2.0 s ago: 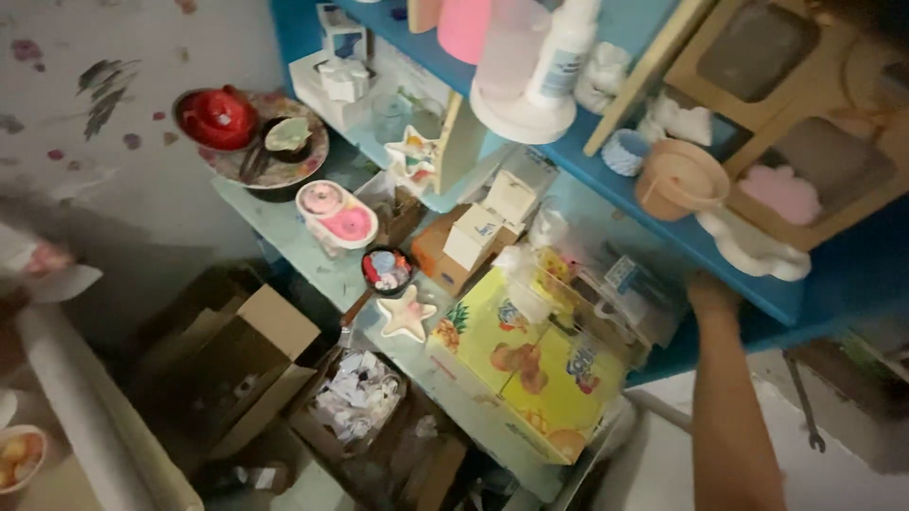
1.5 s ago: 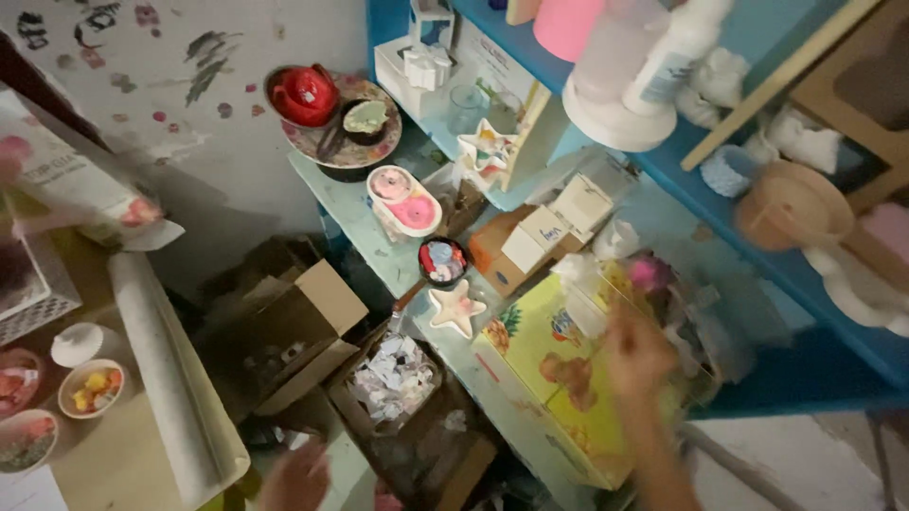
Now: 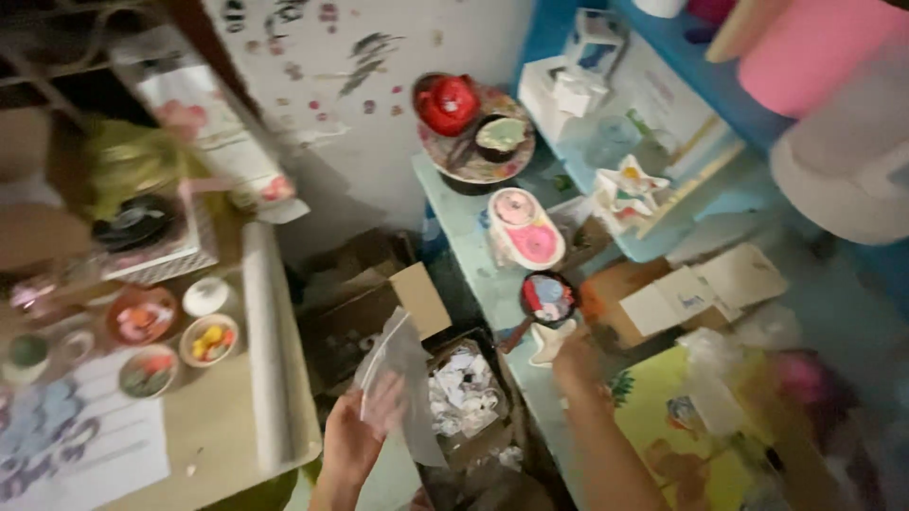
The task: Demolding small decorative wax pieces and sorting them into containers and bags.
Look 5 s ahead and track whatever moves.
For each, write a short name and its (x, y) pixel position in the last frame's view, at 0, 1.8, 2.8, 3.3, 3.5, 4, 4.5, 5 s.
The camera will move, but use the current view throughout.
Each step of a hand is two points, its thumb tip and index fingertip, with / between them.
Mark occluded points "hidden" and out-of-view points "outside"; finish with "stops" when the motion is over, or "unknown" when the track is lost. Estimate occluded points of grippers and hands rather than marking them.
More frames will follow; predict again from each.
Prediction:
clear plastic zip bag: (401, 386) (343, 471) outside outside outside outside outside outside
left hand: (355, 392)/(371, 388) outside outside outside outside outside outside outside
right hand: (565, 350)/(569, 342) (405, 410)/(412, 413) outside outside outside outside outside outside

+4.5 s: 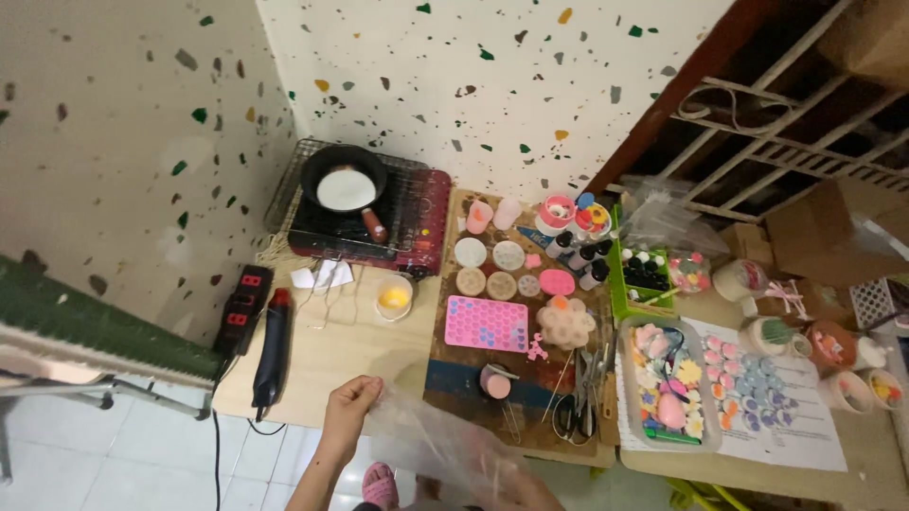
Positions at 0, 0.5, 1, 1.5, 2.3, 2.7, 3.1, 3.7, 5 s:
clear plastic zip bag: (440, 443) (461, 384) (468, 398) (469, 396) (477, 387) (475, 385) (470, 385) (484, 381) (459, 372)
small metal ladle with wire handle: (494, 383) (494, 383) (494, 383) (494, 383) (494, 383) (494, 383) (494, 383) (547, 373) (489, 386)
pale green wax disc: hidden hidden (499, 380) (507, 372) (451, 385) (449, 383) (451, 377) (458, 376) (443, 371)
small thick pink wax piece: (497, 385) (497, 385) (497, 385) (497, 385) (502, 393) (530, 367) (455, 391) (462, 390) (455, 383)
lilac-pink wax disc: hidden hidden hidden hidden hidden (503, 387) (503, 387) (548, 368) (495, 384)
left hand: (383, 384)/(387, 393) (450, 413)/(451, 383) (418, 400)/(446, 377) (432, 396)/(456, 375) (440, 397)/(466, 363) (440, 396)/(467, 360) (436, 399)/(466, 360) (457, 395)/(482, 355) (442, 388)/(460, 351)
right hand: outside/(456, 454) (450, 431)/(448, 414) (516, 378)/(509, 403) (517, 386)/(514, 392) (493, 410)/(508, 379) (517, 382)/(527, 365) (509, 396)/(517, 386) (548, 423)/(540, 432) (521, 427)/(512, 431)

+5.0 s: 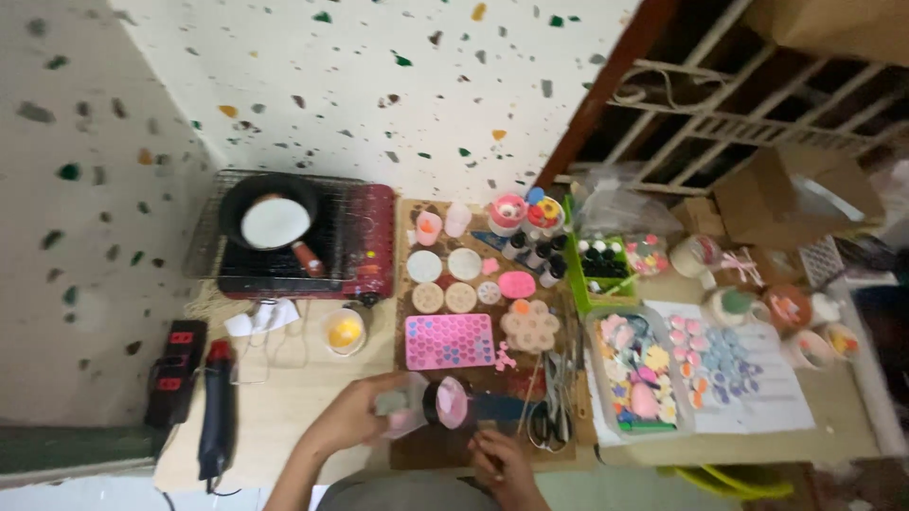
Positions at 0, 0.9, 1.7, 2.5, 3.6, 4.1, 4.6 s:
clear plastic zip bag: (403, 405) (350, 437) (366, 434) stops
small thick pink wax piece: (398, 420) (327, 421) (335, 419) stops
left hand: (389, 422)/(407, 377) (414, 498)/(414, 478) (462, 441)/(469, 450) (453, 455)/(451, 456) (444, 449)/(438, 445) stops
right hand: (482, 441)/(474, 447) (569, 392)/(573, 388) (492, 458)/(490, 436) (476, 417)/(485, 423) (495, 446)/(489, 436) (475, 425)/(476, 430) (498, 446)/(490, 434)

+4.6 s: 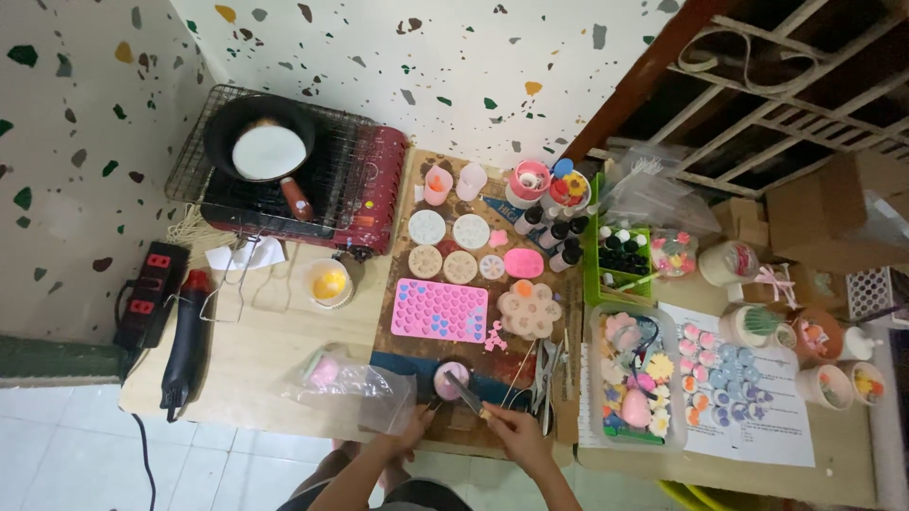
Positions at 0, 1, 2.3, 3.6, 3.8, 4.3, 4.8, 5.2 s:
clear plastic zip bag: (355, 389) (355, 382) (362, 354) (353, 354) (345, 362) (340, 364) (407, 437) (526, 507)
lilac-pink wax disc: (450, 380) (452, 376) (376, 332) (356, 352) (350, 354) (337, 368) (407, 437) (467, 466)
knife with wooden handle: (470, 399) (484, 403) (426, 359) (396, 346) (554, 337) (549, 379) hidden hidden
left hand: (432, 410)/(432, 412) (424, 422)/(412, 412) (353, 382)/(356, 330) (345, 386)/(341, 332) (329, 389)/(332, 338) (314, 400)/(330, 348) (336, 424)/(355, 402) (497, 488)/(505, 473)
right hand: (490, 420)/(484, 406) (508, 422)/(499, 408) (461, 383)/(449, 362) (428, 355)/(423, 356) (566, 382)/(566, 367) (541, 402)/(554, 381) (457, 471)/(464, 462) outside

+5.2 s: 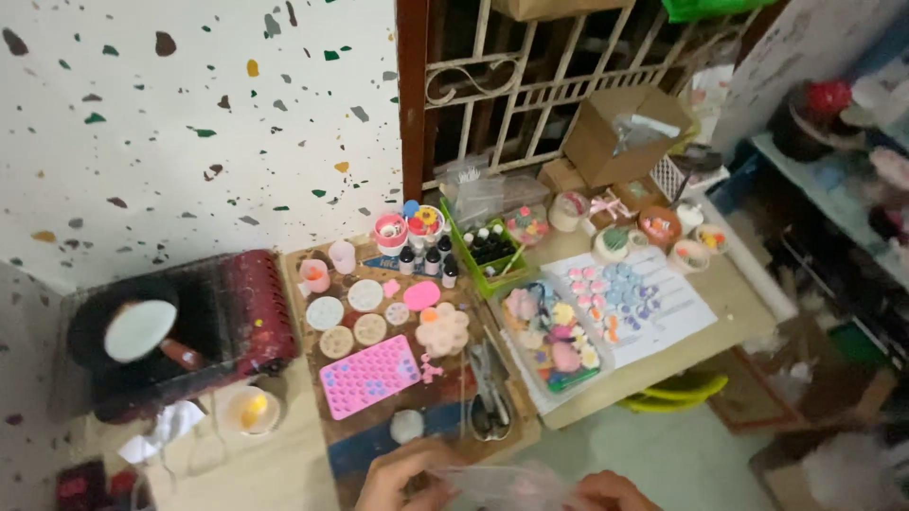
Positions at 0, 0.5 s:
lilac-pink wax disc: (422, 486) (498, 472)
right hand: (543, 487)/(552, 481) (541, 449)/(542, 440)

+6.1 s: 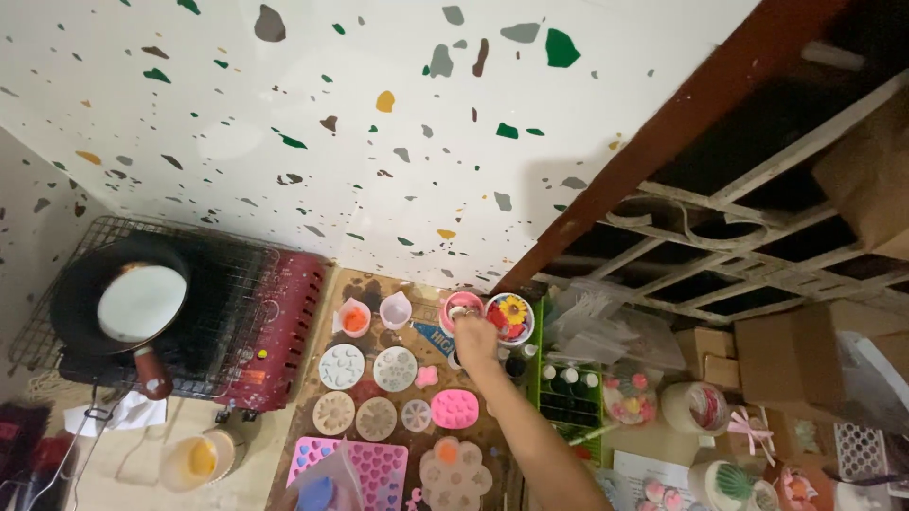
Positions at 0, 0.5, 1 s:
right hand: (460, 331)/(460, 324) (502, 342)/(494, 309) (497, 330)/(488, 288)

